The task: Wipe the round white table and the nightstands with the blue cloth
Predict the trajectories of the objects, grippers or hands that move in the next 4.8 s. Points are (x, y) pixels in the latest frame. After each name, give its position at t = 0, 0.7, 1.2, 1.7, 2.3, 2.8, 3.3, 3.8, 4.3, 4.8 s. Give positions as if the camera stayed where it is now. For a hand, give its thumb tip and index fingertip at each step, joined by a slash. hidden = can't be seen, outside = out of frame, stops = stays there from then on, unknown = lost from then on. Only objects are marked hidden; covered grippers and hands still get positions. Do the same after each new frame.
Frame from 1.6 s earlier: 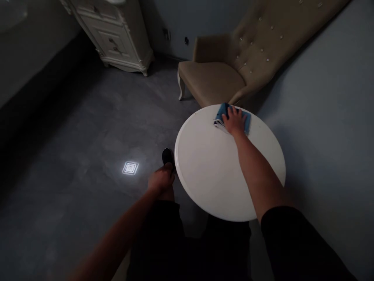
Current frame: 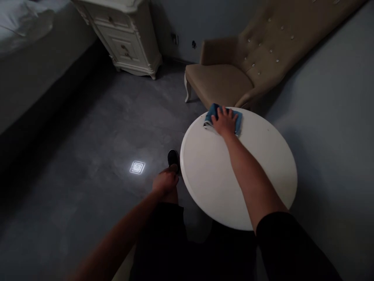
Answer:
folded blue cloth: (223, 120) (280, 170) (226, 192) (206, 136) (268, 150) (244, 197) (222, 150) (259, 143) (262, 191) (225, 168)
right hand: (212, 116)/(218, 109) (271, 163)/(279, 156) (211, 191)/(216, 174) (194, 135)/(198, 125) (258, 145)/(264, 139) (231, 194)/(235, 178) (210, 148)/(214, 138) (250, 137)/(254, 130) (250, 186)/(254, 174) (212, 167)/(215, 154)

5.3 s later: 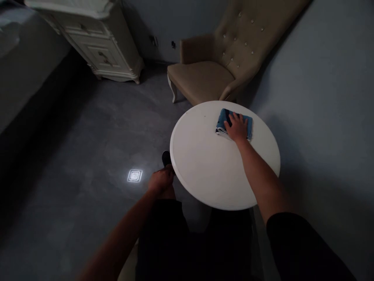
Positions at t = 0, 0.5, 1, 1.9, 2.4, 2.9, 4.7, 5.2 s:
folded blue cloth: (234, 125) (256, 167) (207, 170) (249, 134) (236, 184) (191, 141) (180, 153) (213, 109)
right hand: (225, 121)/(229, 115) (246, 164)/(250, 154) (193, 173)/(194, 158) (240, 129)/(244, 123) (223, 184)/(225, 168) (179, 143)/(181, 130) (164, 157)/(168, 143) (201, 105)/(206, 100)

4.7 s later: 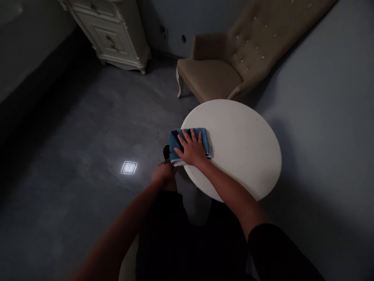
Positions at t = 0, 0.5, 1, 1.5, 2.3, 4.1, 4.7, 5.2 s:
folded blue cloth: (189, 145) (222, 107) (242, 137) (265, 173) (186, 149) (269, 173) (216, 185) (186, 134)
right hand: (174, 148)/(178, 135) (211, 102)/(216, 98) unknown

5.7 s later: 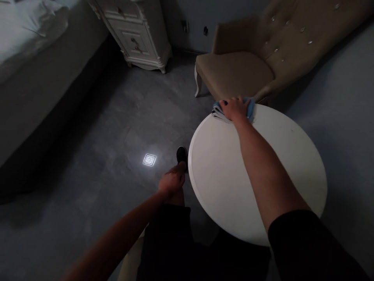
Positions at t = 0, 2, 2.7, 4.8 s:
folded blue cloth: (234, 110) (196, 178) (213, 115) (203, 180)
right hand: (222, 99)/(225, 104) (178, 185)/(179, 167) (202, 110)/(204, 112) (185, 183)/(190, 165)

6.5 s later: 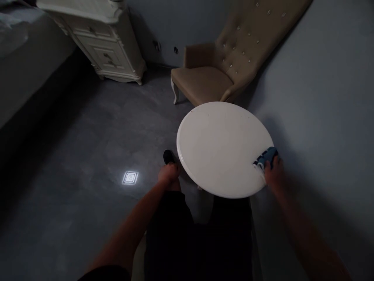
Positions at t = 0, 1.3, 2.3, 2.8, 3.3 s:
folded blue cloth: (266, 159) (200, 110) (269, 149) (228, 190) (188, 143)
right hand: (266, 160)/(273, 155) (190, 104)/(193, 105) (270, 148)/(278, 144) (215, 194)/(217, 178) (174, 146)/(175, 134)

